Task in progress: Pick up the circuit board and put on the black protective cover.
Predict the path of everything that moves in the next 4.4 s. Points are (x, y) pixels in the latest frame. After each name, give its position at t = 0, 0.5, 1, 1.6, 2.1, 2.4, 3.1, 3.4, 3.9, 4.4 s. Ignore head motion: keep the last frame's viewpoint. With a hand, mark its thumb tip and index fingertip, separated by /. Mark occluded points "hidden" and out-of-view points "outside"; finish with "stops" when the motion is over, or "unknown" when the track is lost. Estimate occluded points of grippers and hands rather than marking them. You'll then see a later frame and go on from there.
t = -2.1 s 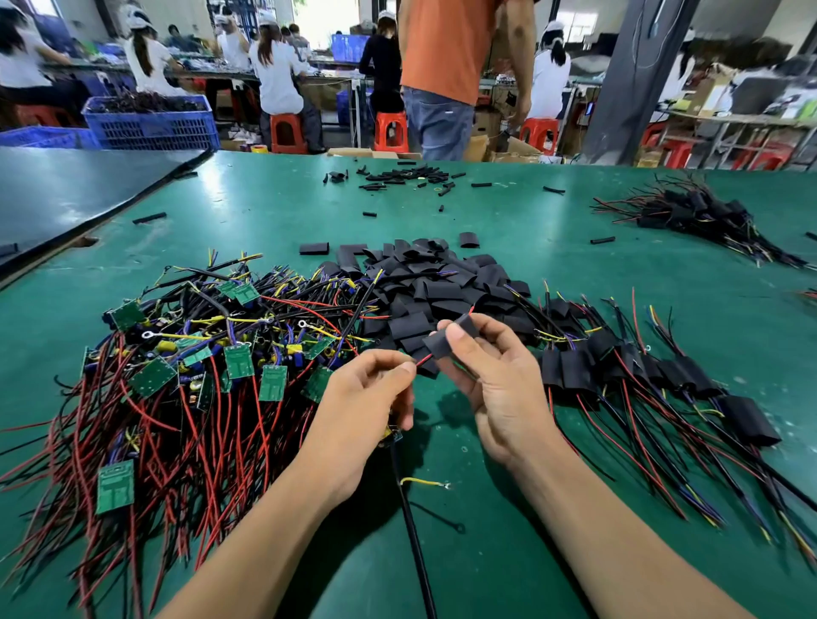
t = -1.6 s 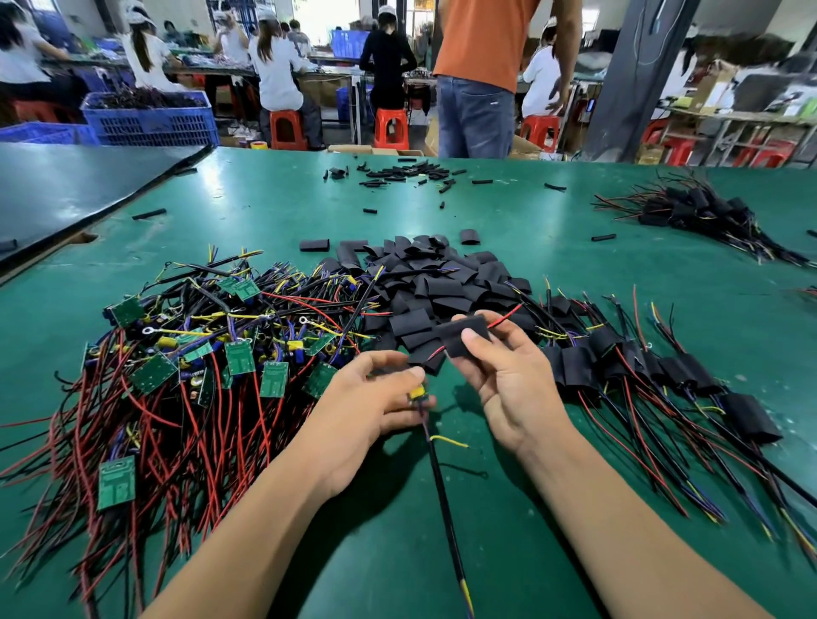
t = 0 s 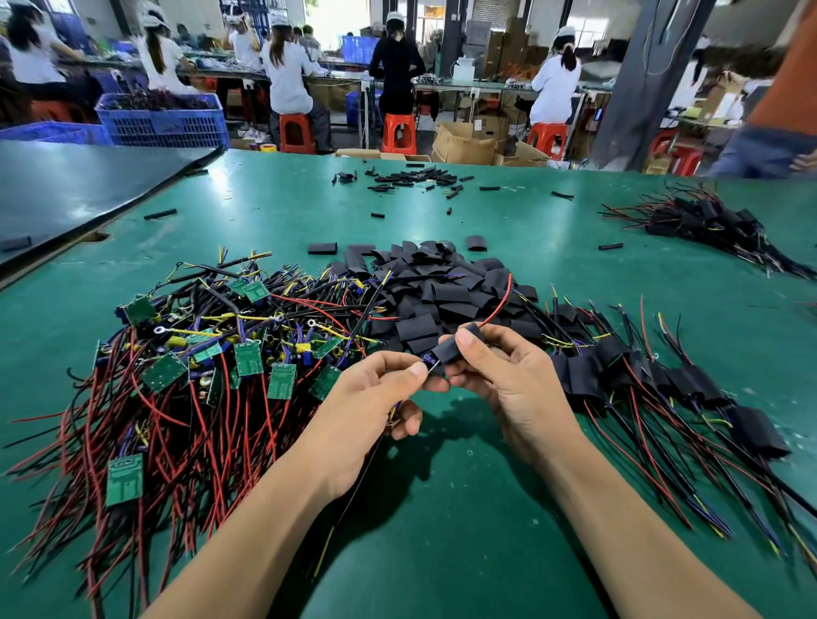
black protective sleeve: (454, 346) (452, 351) (453, 353) (445, 352) (447, 346) (450, 344) (441, 356) (437, 362) (439, 366) (442, 368)
left hand: (421, 367)/(424, 368) (421, 372)/(421, 371) (424, 373)/(431, 366) (425, 368)/(422, 374) (422, 374)/(431, 382) (418, 367)/(429, 382) (421, 374)/(429, 392) (416, 377)/(420, 397) (423, 383)/(422, 393) (421, 376)/(421, 394)
right hand: (459, 339)/(458, 336) (453, 344)/(446, 347) (455, 339)/(446, 347) (451, 344)/(441, 333) (456, 341)/(443, 320) (455, 339)/(448, 317) (440, 346)/(433, 328) (431, 356)/(422, 336) (437, 358)/(427, 367) (431, 368)/(431, 375)

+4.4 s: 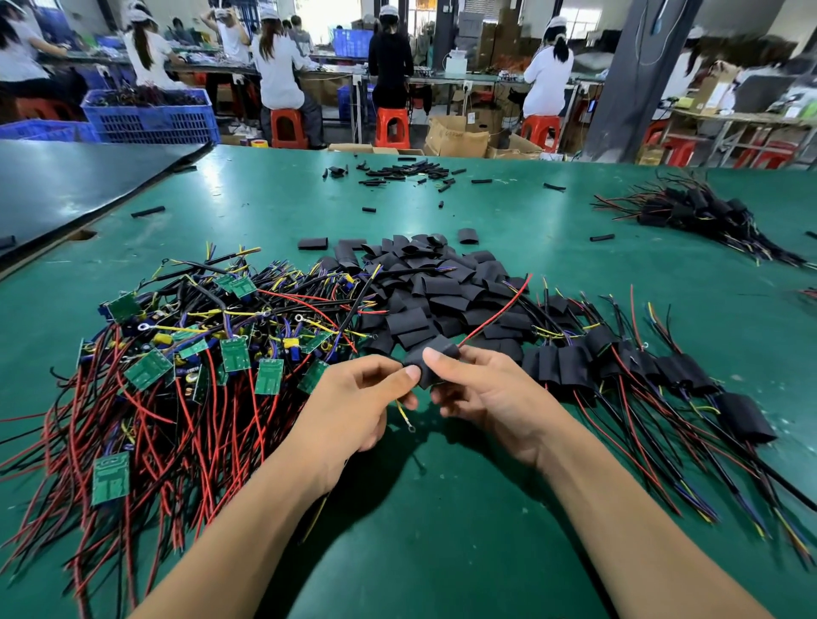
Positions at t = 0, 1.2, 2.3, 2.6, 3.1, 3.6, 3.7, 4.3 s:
green circuit board with wires: (430, 361) hidden (583, 360) stops
black protective sleeve: (430, 360) hidden (583, 360) stops
green circuit board with wires: (313, 375) (313, 375) (364, 333) (422, 311) (446, 372) (409, 354) (399, 350) (433, 357)
left hand: (411, 368)/(411, 386) (429, 387)/(425, 406) (410, 390)/(409, 402) (404, 358)/(416, 362) (458, 394)/(443, 393) (428, 371)/(405, 361) (420, 363)/(392, 354) (410, 371)/(442, 335)
right hand: (421, 360)/(421, 367) (537, 312)/(513, 318) (374, 288)/(371, 310) (435, 283)/(421, 291) (423, 326)/(391, 340) (421, 363)/(409, 352) (412, 381)/(403, 365) (441, 349)/(437, 362)

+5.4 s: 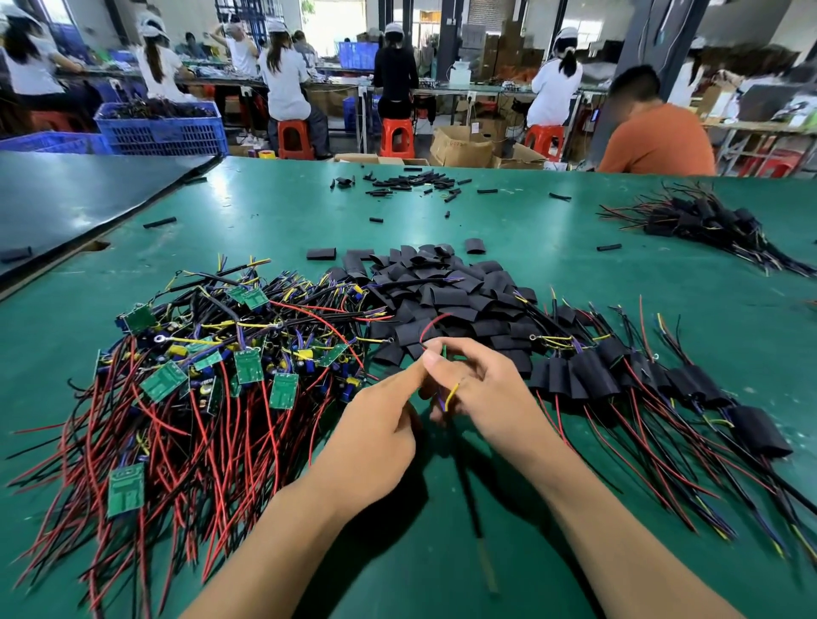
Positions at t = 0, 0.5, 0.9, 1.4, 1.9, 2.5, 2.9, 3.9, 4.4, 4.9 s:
green circuit board with wires: (434, 379) (406, 382) (393, 395) (395, 412) (381, 421) (383, 422) (394, 429) (385, 431) (391, 403) (418, 364)
black protective sleeve: hidden hidden (433, 364) (438, 359) (416, 365) (425, 361) (482, 323) (495, 310) (440, 349) (486, 330)
left hand: (396, 408)/(447, 338) (397, 362)/(408, 360) (376, 380)/(401, 366) (399, 357)/(418, 375) (410, 357)/(402, 389) (413, 351)/(421, 386) (422, 373)/(442, 375) (403, 373)/(437, 374) (422, 366)/(418, 377) (423, 377)/(421, 375)
right hand: (427, 354)/(423, 348) (404, 390)/(389, 364) (421, 381)/(452, 345) (424, 385)/(444, 344) (424, 358)/(423, 342) (426, 352)/(410, 342) (492, 313)/(474, 304) (499, 311)/(496, 289) (439, 349)/(438, 322) (481, 331)/(486, 312)

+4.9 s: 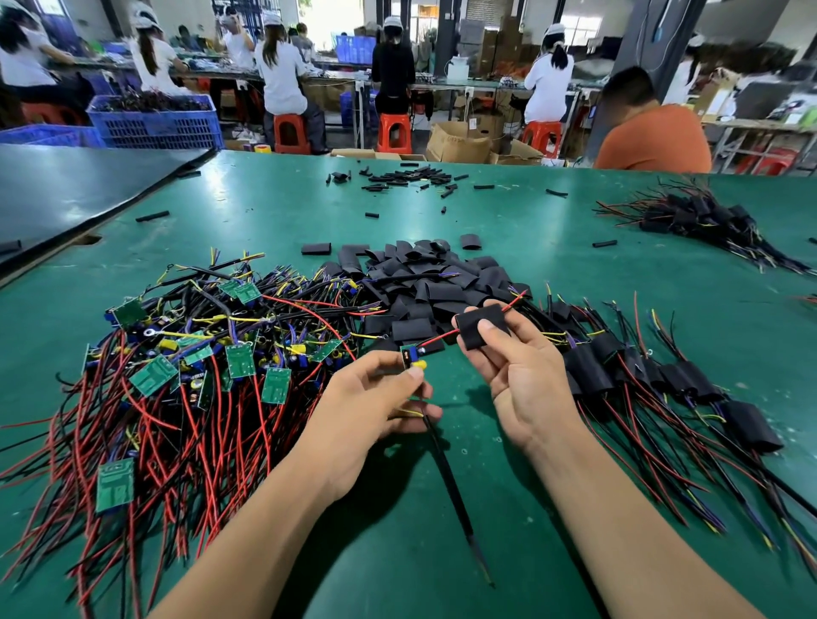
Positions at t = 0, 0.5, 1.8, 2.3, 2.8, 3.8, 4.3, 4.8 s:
green circuit board with wires: (412, 359) (425, 364) (424, 362) (425, 363) (432, 368) (433, 378) (433, 359) (435, 358)
black protective sleeve: (481, 325) (444, 340) (452, 343) (450, 347) (444, 357) (446, 375) (439, 353) (438, 356)
left hand: (418, 372)/(416, 370) (425, 374)/(431, 378) (429, 372)/(427, 374) (419, 372)/(430, 375) (421, 382)/(431, 395) (420, 379)/(430, 395) (422, 370)/(426, 398) (428, 372)/(415, 392)
right hand: (476, 326)/(481, 307) (442, 340)/(436, 324) (445, 335)/(424, 349) (438, 333)/(428, 364) (438, 335)/(420, 376) (434, 364)/(417, 382) (437, 328)/(446, 344) (447, 325)/(450, 350)

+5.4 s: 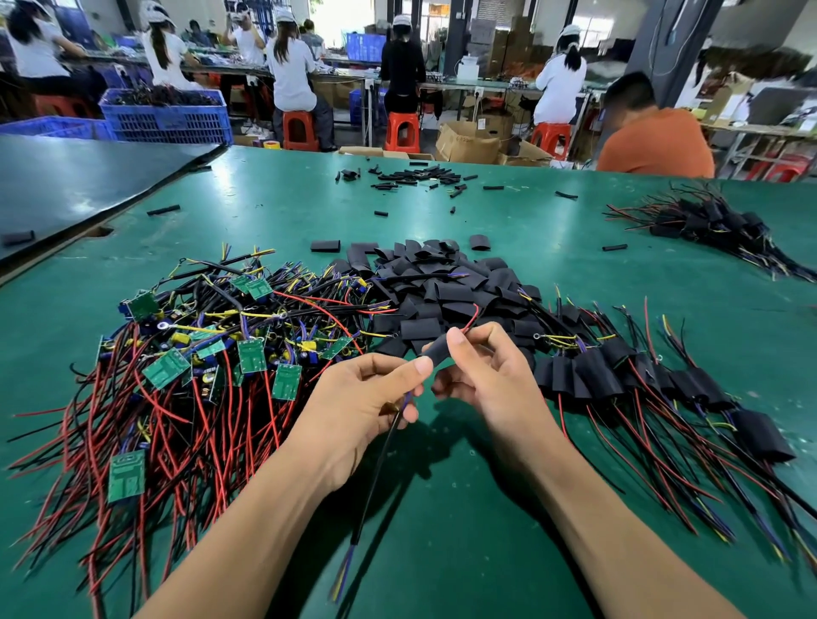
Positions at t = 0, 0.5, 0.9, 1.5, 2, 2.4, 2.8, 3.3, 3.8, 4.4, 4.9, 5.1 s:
green circuit board with wires: (439, 350) (436, 355) (432, 362) (427, 364) (430, 359) (451, 355) (561, 333) (579, 358) (564, 360) stops
black protective sleeve: (442, 347) (438, 350) (434, 356) (427, 363) (430, 358) (453, 354) (561, 332) (579, 358) (564, 360) stops
green circuit board with wires: (336, 347) (336, 347) (336, 347) (336, 347) (336, 347) (336, 347) (336, 347) (336, 347) (336, 347) (336, 347) (440, 310) (487, 363)
left hand: (430, 367)/(418, 372) (436, 377)/(437, 370) (431, 394)/(424, 370) (423, 390)/(418, 376) (416, 379)/(412, 375) (418, 363)/(417, 345) (393, 353)/(417, 371) (388, 347)/(411, 375) (425, 385)/(432, 401) (404, 384)/(415, 398) (398, 352)/(397, 337) (398, 335)/(411, 356)
right hand: (446, 334)/(451, 350) (445, 337)/(437, 340) (436, 347)/(437, 341) (425, 368)/(425, 346) (427, 364)/(434, 351) (455, 345)/(451, 358) (557, 319)/(550, 330) (588, 317)/(575, 335) (495, 322)/(483, 332) (391, 322)/(380, 331) (507, 299)/(506, 287) (515, 319)/(511, 306)

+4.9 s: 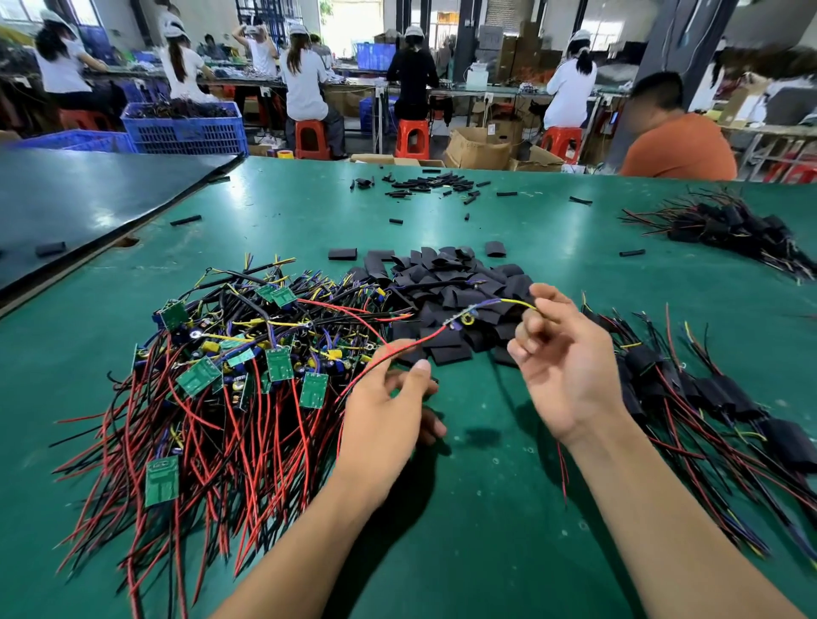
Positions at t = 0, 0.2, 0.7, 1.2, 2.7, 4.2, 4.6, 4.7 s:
green circuit board with wires: (465, 318) (512, 371) (484, 430) (449, 369) (418, 377) (407, 406) (400, 415) (399, 415)
black protective sleeve: hidden hidden hidden hidden (485, 338) (500, 348) (518, 318) (519, 317)
left hand: (421, 359)/(420, 345) (423, 343)/(435, 363) (478, 392)/(478, 404) (436, 352)/(442, 344) (423, 350)/(430, 364) (439, 368)/(450, 385) (444, 372)/(437, 403) (440, 372)/(434, 400)
right hand: (530, 307)/(530, 295) (538, 327)/(534, 314) (478, 321)/(471, 335) (463, 351)/(471, 330) (419, 410)/(407, 378) (490, 340)/(485, 329) (522, 312)/(507, 296) (526, 310)/(513, 299)

